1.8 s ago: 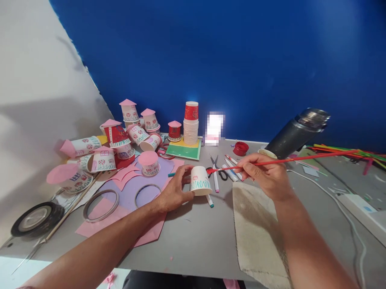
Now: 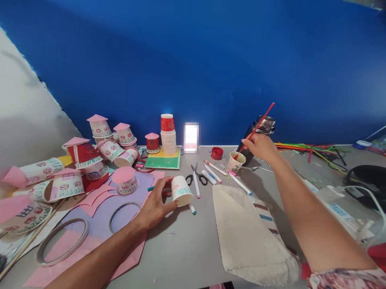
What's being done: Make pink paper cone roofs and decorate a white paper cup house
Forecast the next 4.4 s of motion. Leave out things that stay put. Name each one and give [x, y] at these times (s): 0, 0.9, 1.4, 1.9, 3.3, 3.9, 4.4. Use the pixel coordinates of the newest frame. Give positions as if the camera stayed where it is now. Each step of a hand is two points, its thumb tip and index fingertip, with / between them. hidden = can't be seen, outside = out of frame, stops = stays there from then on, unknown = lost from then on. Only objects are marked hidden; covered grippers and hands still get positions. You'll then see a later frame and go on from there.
long red paintbrush: [255, 130] [246, 141] [266, 130] [225, 130] [234, 168] [234, 173] [234, 172]
right hand: [243, 140]/[245, 147] [238, 150]/[240, 154] [246, 139]/[247, 145] [219, 138]/[221, 141] [217, 166]/[214, 170] [211, 176]/[207, 180] [210, 176]/[207, 179]

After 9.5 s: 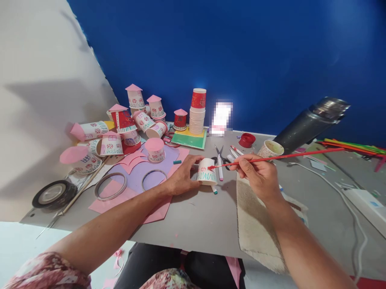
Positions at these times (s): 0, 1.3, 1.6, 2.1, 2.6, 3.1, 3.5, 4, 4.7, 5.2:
long red paintbrush: [276, 157] [285, 156] [282, 156] [250, 187] [237, 187] [292, 167] [286, 163] stops
left hand: [202, 183]/[206, 160] [202, 181]/[206, 157] [202, 181]/[207, 157] [210, 185]/[209, 157] [210, 188]/[211, 156] [202, 181]/[206, 157] [203, 182]/[207, 158] stops
right hand: [241, 159]/[236, 162] [251, 155]/[243, 159] [248, 156]/[241, 161] [222, 181]/[226, 153] [217, 186]/[217, 158] [250, 162]/[237, 160] [244, 163]/[233, 164] stops

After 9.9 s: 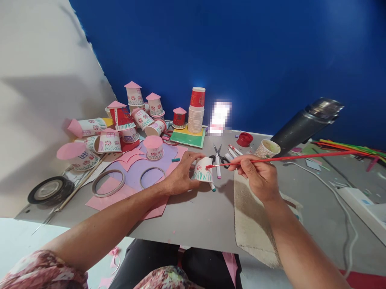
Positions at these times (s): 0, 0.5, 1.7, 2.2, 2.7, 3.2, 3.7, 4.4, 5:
long red paintbrush: [277, 159] [278, 158] [283, 157] [283, 157] [283, 157] [284, 157] [291, 155] [281, 158] [285, 157]
right hand: [242, 159]/[231, 163] [242, 159]/[231, 163] [244, 159]/[233, 163] [245, 158]/[234, 162] [247, 157]/[236, 161] [248, 157]/[236, 161] [253, 155]/[242, 159] [244, 159]/[234, 163] [247, 158]/[236, 162]

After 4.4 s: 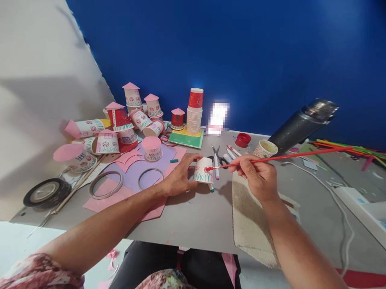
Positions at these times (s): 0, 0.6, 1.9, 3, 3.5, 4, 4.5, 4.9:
white paper cup with green grass and red flowers: [204, 170] [204, 171] [203, 169] [198, 164] [195, 158] [194, 157] [189, 151] [185, 149]
long red paintbrush: [277, 158] [281, 158] [293, 155] [336, 107] [272, 104] [252, 111] [239, 109] [239, 109]
white marker with teal end: [210, 186] [210, 186] [210, 186] [210, 186] [210, 186] [210, 186] [210, 186] [204, 168]
left hand: [200, 183]/[205, 159] [200, 184]/[206, 159] [199, 182]/[205, 158] [198, 175]/[200, 153] [194, 168]/[193, 148] [194, 167]/[193, 147] [189, 163]/[183, 143] [186, 158]/[178, 140]
right hand: [242, 159]/[232, 164] [244, 159]/[234, 163] [253, 154]/[242, 159] [282, 118]/[274, 125] [256, 115]/[257, 123] [245, 121]/[249, 124] [220, 163]/[224, 169] [204, 177]/[205, 168]

